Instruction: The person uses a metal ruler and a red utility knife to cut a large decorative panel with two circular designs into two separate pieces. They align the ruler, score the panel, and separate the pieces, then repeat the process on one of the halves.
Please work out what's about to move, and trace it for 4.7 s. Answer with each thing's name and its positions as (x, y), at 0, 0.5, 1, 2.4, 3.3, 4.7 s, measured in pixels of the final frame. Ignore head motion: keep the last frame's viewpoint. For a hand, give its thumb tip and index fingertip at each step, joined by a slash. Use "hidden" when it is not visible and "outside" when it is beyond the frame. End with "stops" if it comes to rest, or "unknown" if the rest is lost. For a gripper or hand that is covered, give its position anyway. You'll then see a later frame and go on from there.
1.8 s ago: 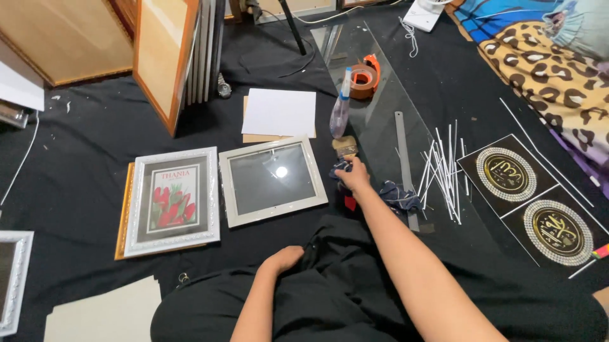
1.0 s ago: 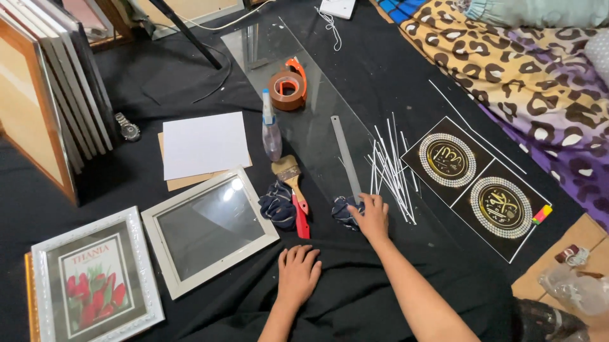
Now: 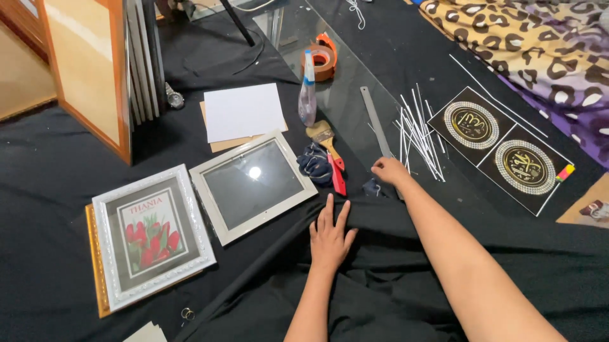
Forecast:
black panel with two gold circular designs: (497, 145) (497, 145) (497, 145) (497, 145) (454, 90) (327, 170)
clear spray bottle with blue nozzle: (307, 94) (307, 94) (307, 94) (307, 94) (307, 94) (297, 81)
bunch of thin white strips: (417, 135) (417, 135) (423, 133) (431, 136) stops
left hand: (355, 229)/(347, 202) (367, 217)/(358, 216) (414, 197)/(415, 181) (411, 194)/(405, 175) (366, 184)/(365, 177) (279, 206)/(277, 202)
right hand: (370, 168)/(374, 166) (386, 186)/(392, 173) (414, 164)/(404, 156) (469, 159)/(460, 165) (451, 137)/(450, 142) (294, 98)/(309, 84)

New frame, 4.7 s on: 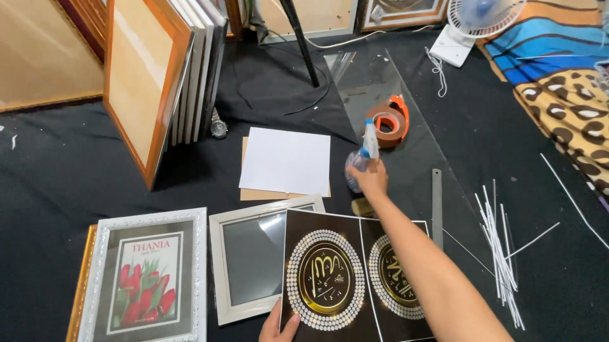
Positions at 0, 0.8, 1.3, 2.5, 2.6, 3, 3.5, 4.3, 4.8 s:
black panel with two gold circular designs: (366, 276) (323, 235) (320, 282) (457, 306) (449, 287) (382, 260) (361, 229) (371, 245) (369, 235)
clear spray bottle with blue nozzle: (362, 161) (379, 152) stops
small dark blue rag: (409, 301) (409, 301) (409, 301) (409, 301) (409, 301) (409, 301) (383, 323) outside (370, 338)
left hand: (298, 310)/(296, 294) (262, 299)/(256, 289) (267, 341)/(251, 318) outside outside (299, 291)/(287, 262) (294, 249)/(287, 233) (298, 271)/(291, 251) (291, 282)/(286, 274)
right hand: (349, 166)/(370, 154) (427, 222)/(419, 219) (373, 303)/(373, 298) (488, 278)/(490, 285) (452, 278)/(454, 285) (422, 308)/(427, 312) outside outside (403, 285)/(403, 282)

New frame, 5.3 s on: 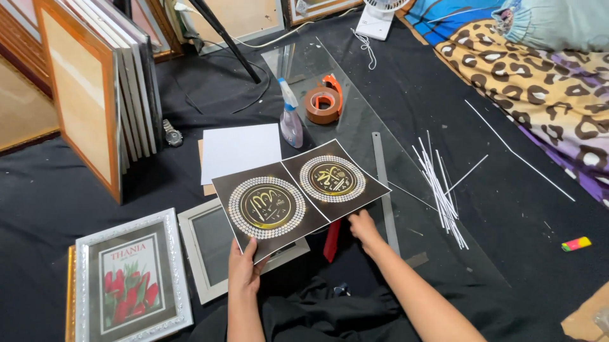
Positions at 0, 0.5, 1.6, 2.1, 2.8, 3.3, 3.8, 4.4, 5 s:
black panel with two gold circular designs: (302, 192) (311, 186) (314, 187) (316, 195) (336, 190) (342, 186) (341, 185) (356, 176) (369, 184)
metal ruler: (385, 192) (385, 192) (391, 211) (436, 192) (408, 186) (402, 152) (375, 165) (371, 162) (364, 172)
left hand: (254, 238)/(247, 230) (265, 233)/(257, 223) (264, 237)/(259, 229) (268, 241)/(262, 231) (302, 230)/(268, 223) (302, 229)/(286, 219) (279, 217)/(263, 211) (300, 210)/(295, 196) (314, 215)/(307, 199)
right hand: (351, 217)/(350, 215) (344, 280)/(344, 271) (398, 239)/(401, 233) (440, 235)/(445, 232) (417, 235)/(419, 230) (398, 214)/(406, 207) (378, 219)/(380, 217) (376, 210)/(379, 207) (371, 220)/(378, 211)

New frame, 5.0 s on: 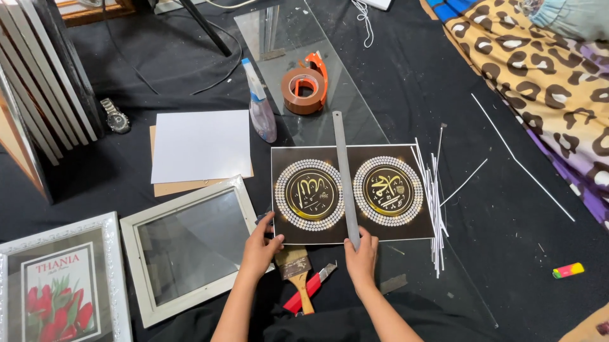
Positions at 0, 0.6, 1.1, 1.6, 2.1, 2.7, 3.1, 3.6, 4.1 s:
metal ruler: (345, 181) (345, 184) (345, 188) (348, 196) (348, 196) (349, 191) stops
red utility knife: (310, 288) (310, 288) (310, 288) (302, 293) (320, 295) (369, 263) (370, 259) stops
wooden paintbrush: (296, 273) (296, 273) (296, 273) (296, 273) (296, 273) (282, 257) stops
left hand: (280, 235)/(274, 213) (281, 236)/(278, 219) (275, 239)/(273, 223) (231, 238)/(228, 229) (300, 280)/(298, 270) (323, 243)/(324, 231) (334, 199)/(349, 176) (332, 201)/(348, 176) (329, 201)/(347, 176)
right hand: (347, 240)/(357, 228) (348, 243)/(358, 230) (348, 251)/(359, 236) (309, 287)/(310, 282) (326, 282)/(332, 285) (350, 260)/(359, 257) (347, 263)/(363, 235) stops

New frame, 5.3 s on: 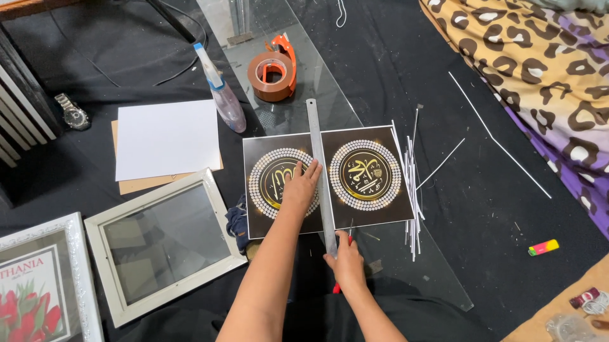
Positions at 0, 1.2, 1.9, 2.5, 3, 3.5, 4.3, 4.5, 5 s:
red utility knife: (346, 251) (347, 250) (346, 250) (346, 250) (348, 249) (347, 249) (351, 249) (351, 223) (334, 146)
left hand: (302, 191)/(320, 165) (303, 193)/(320, 164) (303, 194)/(321, 165) (323, 199)/(321, 165) (322, 207)/(320, 165) stops
right hand: (327, 255)/(336, 235) (327, 255)/(336, 237) (328, 255)/(335, 238) (328, 256)/(335, 239) (328, 255)/(336, 237) (328, 255)/(336, 237) (329, 248)/(338, 229) (339, 217)/(356, 189) (325, 154)/(331, 142)

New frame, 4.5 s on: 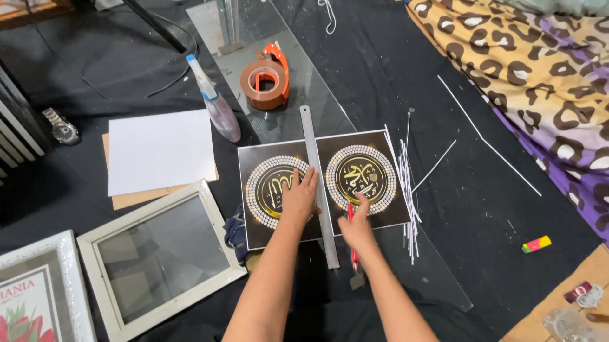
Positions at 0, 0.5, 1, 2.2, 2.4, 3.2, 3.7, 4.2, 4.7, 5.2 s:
red utility knife: (351, 228) (330, 152) (317, 157) (317, 158) (318, 157) (324, 149) (322, 153) (325, 169) (332, 200) (340, 241)
right hand: (339, 223)/(354, 193) (322, 160)/(327, 147) (316, 166)/(315, 149) (316, 167)/(315, 151) (317, 167)/(315, 151) (318, 159)/(328, 159) (316, 161)/(325, 164) (319, 175)/(328, 180) (326, 209)/(334, 213) (335, 253)/(343, 254)

